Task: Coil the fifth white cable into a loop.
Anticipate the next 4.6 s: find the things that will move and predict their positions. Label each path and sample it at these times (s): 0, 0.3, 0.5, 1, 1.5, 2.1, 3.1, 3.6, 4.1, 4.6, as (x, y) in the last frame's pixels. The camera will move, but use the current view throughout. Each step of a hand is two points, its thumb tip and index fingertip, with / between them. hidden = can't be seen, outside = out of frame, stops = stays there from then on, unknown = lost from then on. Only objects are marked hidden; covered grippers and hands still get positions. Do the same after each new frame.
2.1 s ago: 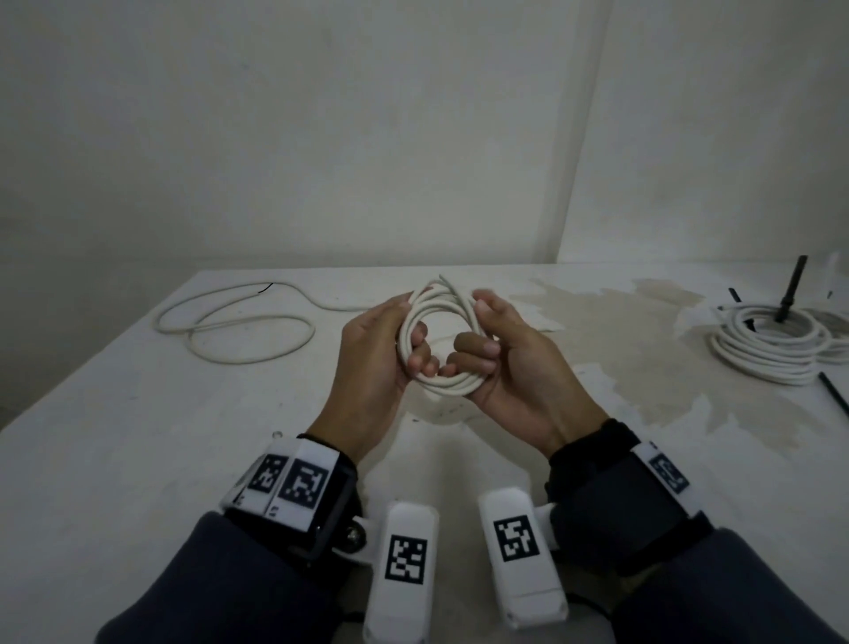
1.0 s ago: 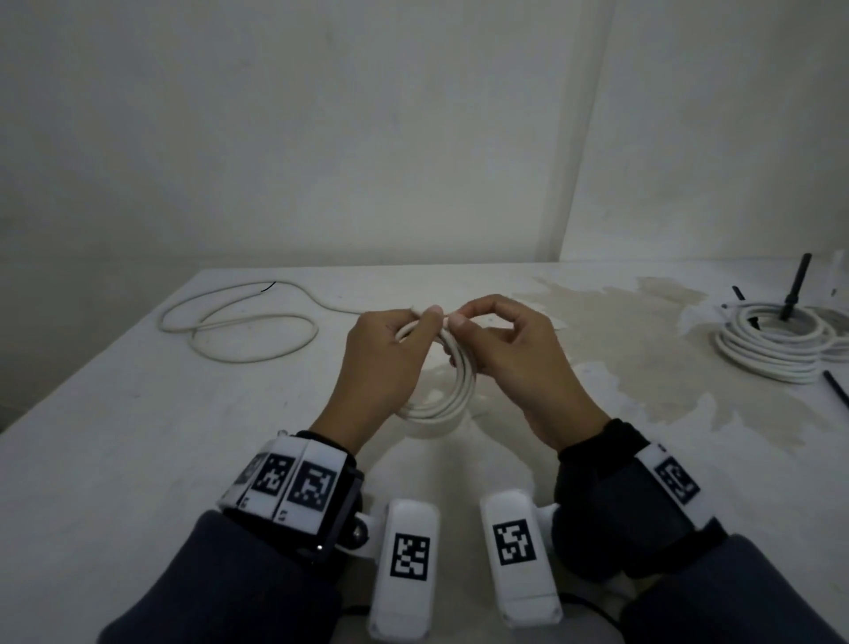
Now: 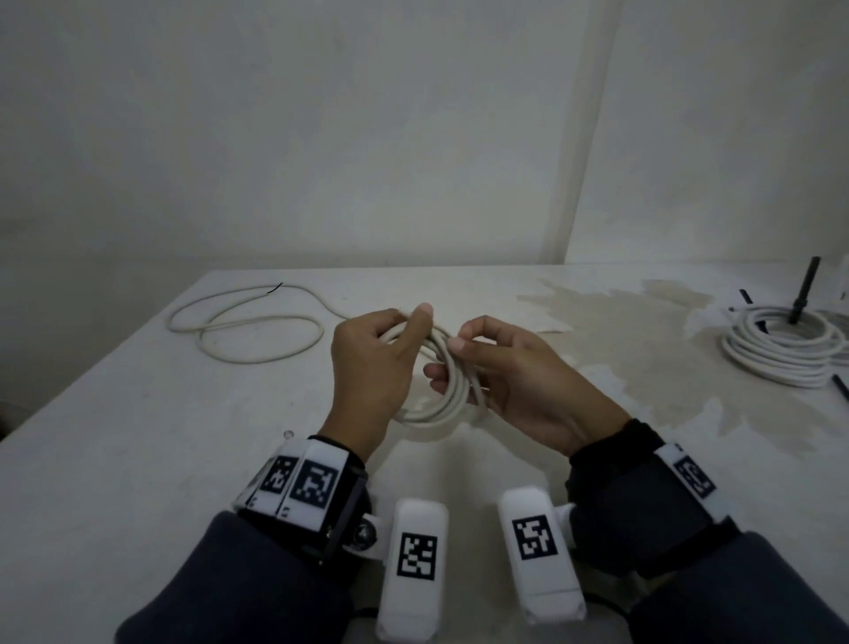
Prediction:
white cable: (438, 374) (435, 375) (436, 374) (468, 312) (466, 328) (524, 316) (455, 370) (460, 385) (440, 389) (446, 380)
left hand: (424, 300)/(421, 340) (421, 303)/(417, 344) (419, 301)/(421, 340) (455, 342)/(474, 402) (387, 310)/(397, 306) (420, 313)/(440, 300) (405, 314)/(414, 291) (441, 334)/(464, 343) (453, 321)/(460, 336) (453, 309)/(434, 326)
right hand: (449, 342)/(456, 342) (447, 323)/(419, 368) (446, 324)/(425, 365) (522, 271)/(480, 287) (508, 291)/(486, 306) (573, 301)/(559, 305) (475, 306)/(472, 342) (460, 326)/(468, 303) (452, 335)/(445, 334) (461, 329)/(480, 346)

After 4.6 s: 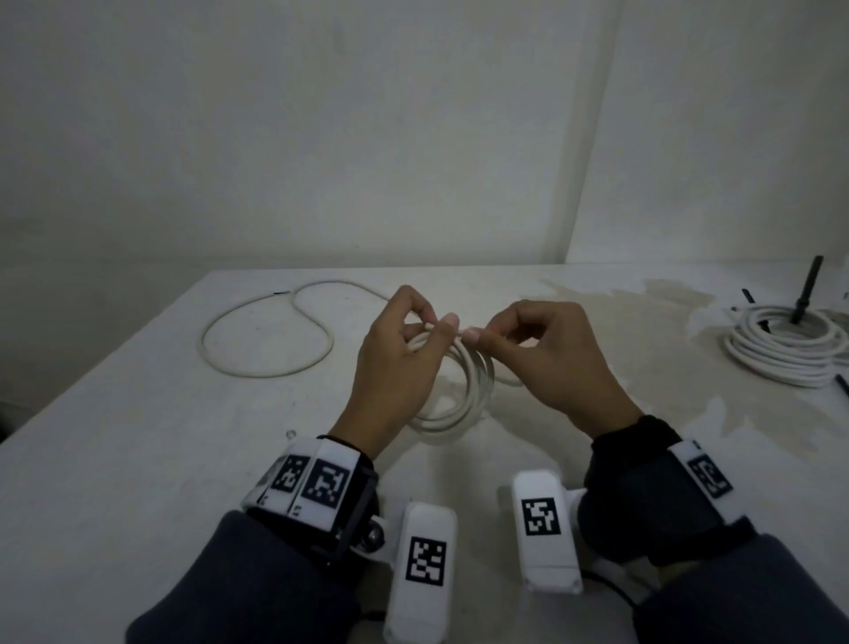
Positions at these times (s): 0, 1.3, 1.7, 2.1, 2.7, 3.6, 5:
white cable: (448, 380) (446, 370) (457, 368) (516, 313) (493, 337) (467, 360) (456, 371)
left hand: (456, 309)/(437, 326) (417, 306)/(409, 332) (433, 311)/(430, 328) (447, 337)/(459, 370) (420, 318)/(422, 296) (437, 323)/(465, 304) (437, 309)/(462, 324)
right hand: (463, 329)/(483, 346) (463, 323)/(460, 352) (482, 304)/(478, 346) (572, 271)/(562, 298) (545, 292)/(536, 319) (500, 310)/(483, 299) (465, 326)/(452, 308)

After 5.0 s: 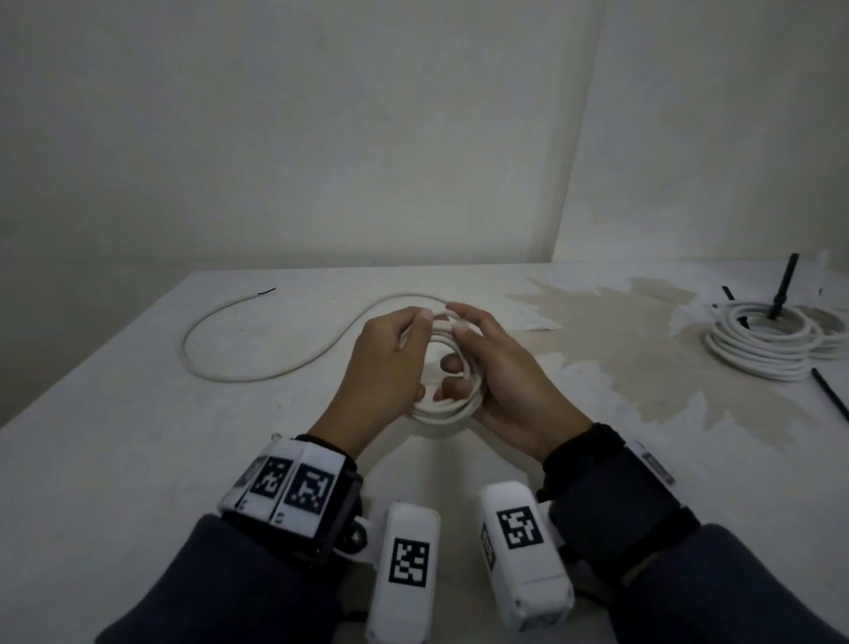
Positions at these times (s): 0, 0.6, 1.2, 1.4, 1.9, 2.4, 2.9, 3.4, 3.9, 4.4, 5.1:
white cable: (444, 370) (424, 358) (437, 354) (439, 351) (465, 320) (491, 324) (511, 327) (464, 360) (454, 379) (458, 385) (434, 388)
left hand: (424, 309)/(449, 324) (390, 289)/(421, 296) (394, 286)/(428, 294) (395, 291)/(428, 300) (426, 323)/(478, 409) (413, 337)/(417, 346) (426, 349)/(429, 331) (413, 324)/(419, 305) (419, 329)/(442, 308) (423, 314)/(432, 328) (428, 323)/(442, 325)
right hand: (452, 325)/(440, 308) (463, 336)/(469, 341) (461, 320)/(431, 333) (462, 308)/(437, 326) (512, 284)/(494, 293) (539, 291)/(516, 299) (566, 284)/(549, 315) (488, 299)/(493, 335) (463, 322)/(444, 320) (462, 333)/(449, 330) (441, 327)/(434, 297)

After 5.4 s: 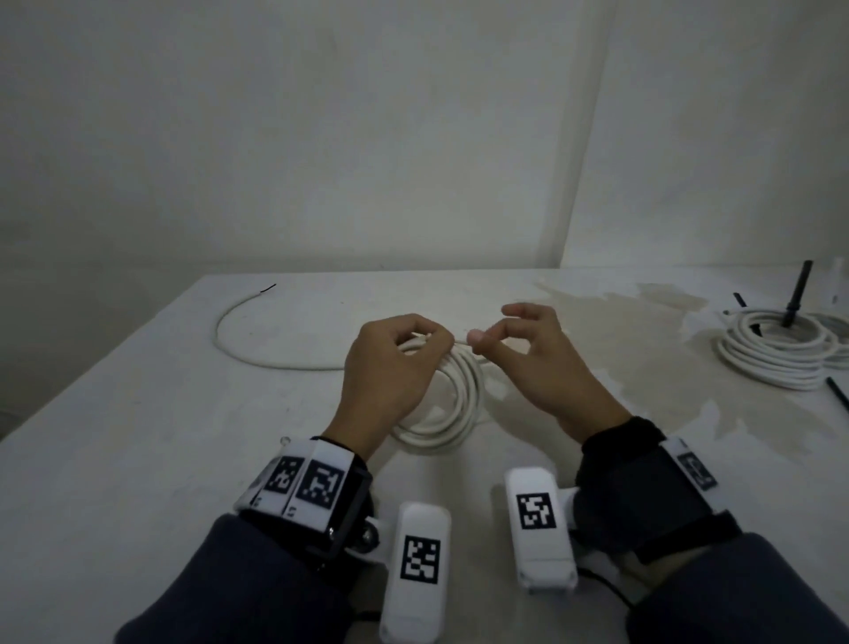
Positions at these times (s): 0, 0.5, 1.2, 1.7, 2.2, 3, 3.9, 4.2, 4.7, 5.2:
white cable: (442, 393) (437, 377) (460, 372) (506, 335) (468, 367) (461, 396) (444, 381) (441, 374) (449, 365) (472, 317)
left hand: (446, 331)/(455, 341) (430, 319)/(443, 321) (432, 317)/(446, 321) (406, 346)/(418, 348) (397, 318)/(414, 323) (445, 333)/(455, 306) (446, 324)/(451, 323) (431, 316)/(440, 313) (424, 294)/(439, 318) (454, 361)/(461, 363)
right hand: (466, 331)/(472, 350) (462, 333)/(473, 347) (483, 307)/(472, 346) (558, 298)/(542, 311) (505, 310)/(496, 338) (477, 310)/(472, 323) (464, 328)/(487, 353) (455, 328)/(433, 340) (457, 318)/(465, 345) (521, 280)/(507, 305)

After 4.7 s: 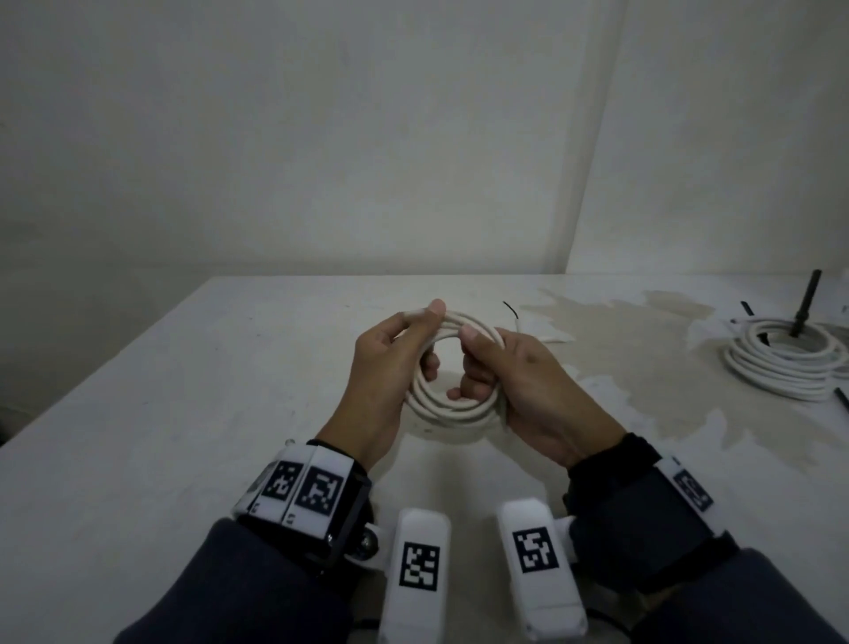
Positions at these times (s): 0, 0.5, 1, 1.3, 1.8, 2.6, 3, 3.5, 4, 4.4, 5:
white cable: (455, 370) (478, 323) (463, 347) (453, 375) (456, 371) (467, 386) (474, 394) (467, 401) (464, 408) (470, 407) (454, 415)
left hand: (431, 299)/(446, 323) (459, 366)/(467, 369) (409, 310)/(422, 289) (419, 313)/(436, 289) (408, 314)/(419, 316) (406, 319)/(412, 327) (441, 335)/(441, 345) (446, 355)/(451, 352) (446, 355)/(481, 362) (463, 341)/(468, 360) (432, 356)/(430, 364)
right hand: (463, 324)/(471, 351) (528, 287)/(514, 312) (501, 306)/(492, 331) (468, 326)/(464, 308) (475, 311)/(449, 300) (468, 343)/(460, 328) (472, 351)/(464, 335) (499, 326)/(479, 338) (485, 330)/(483, 354) (496, 329)/(497, 354) (455, 364)/(460, 370)

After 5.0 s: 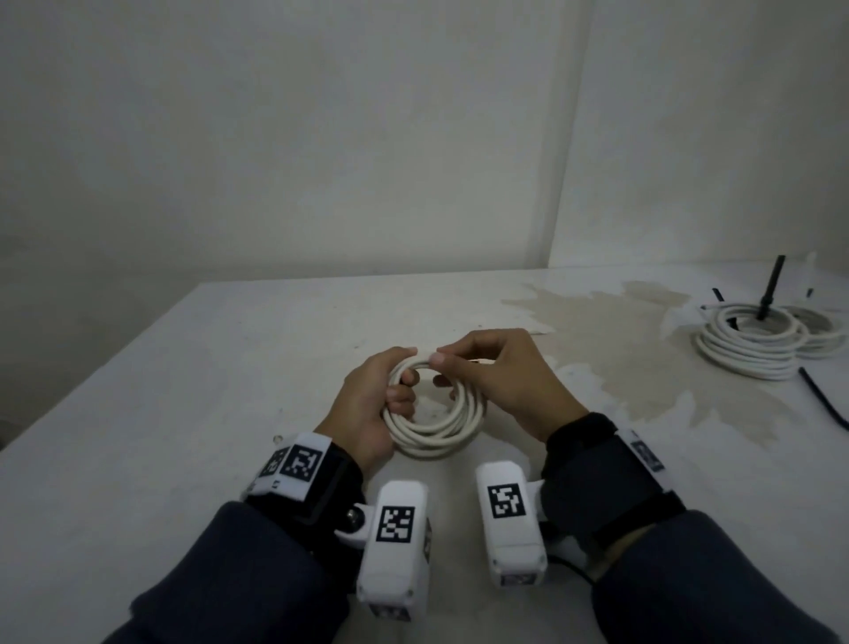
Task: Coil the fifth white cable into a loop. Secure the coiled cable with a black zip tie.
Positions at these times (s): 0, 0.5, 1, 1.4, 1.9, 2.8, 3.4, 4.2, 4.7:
white cable: (434, 406) (487, 417) (515, 410) (510, 413) (505, 413) (493, 396) (500, 393) (505, 395) (508, 395)
black zip tie: (828, 405) (828, 405) (678, 386) (547, 369) (526, 352) (517, 341) (508, 363) (512, 356) (517, 357)
left hand: (412, 351)/(409, 358) (489, 348)/(482, 374) (521, 348)/(515, 372) (512, 346)/(510, 370) (504, 344)/(497, 368) (494, 333)/(492, 320) (494, 329)/(494, 314) (502, 335)/(502, 316) (509, 336)/(509, 317)
right hand: (432, 357)/(438, 362) (494, 366)/(500, 379) (798, 408)/(809, 412) (528, 325)/(528, 316) (498, 380)/(505, 365) (520, 312)/(503, 319) (517, 320)/(505, 313) (504, 335)/(502, 317) (512, 335)/(513, 324)

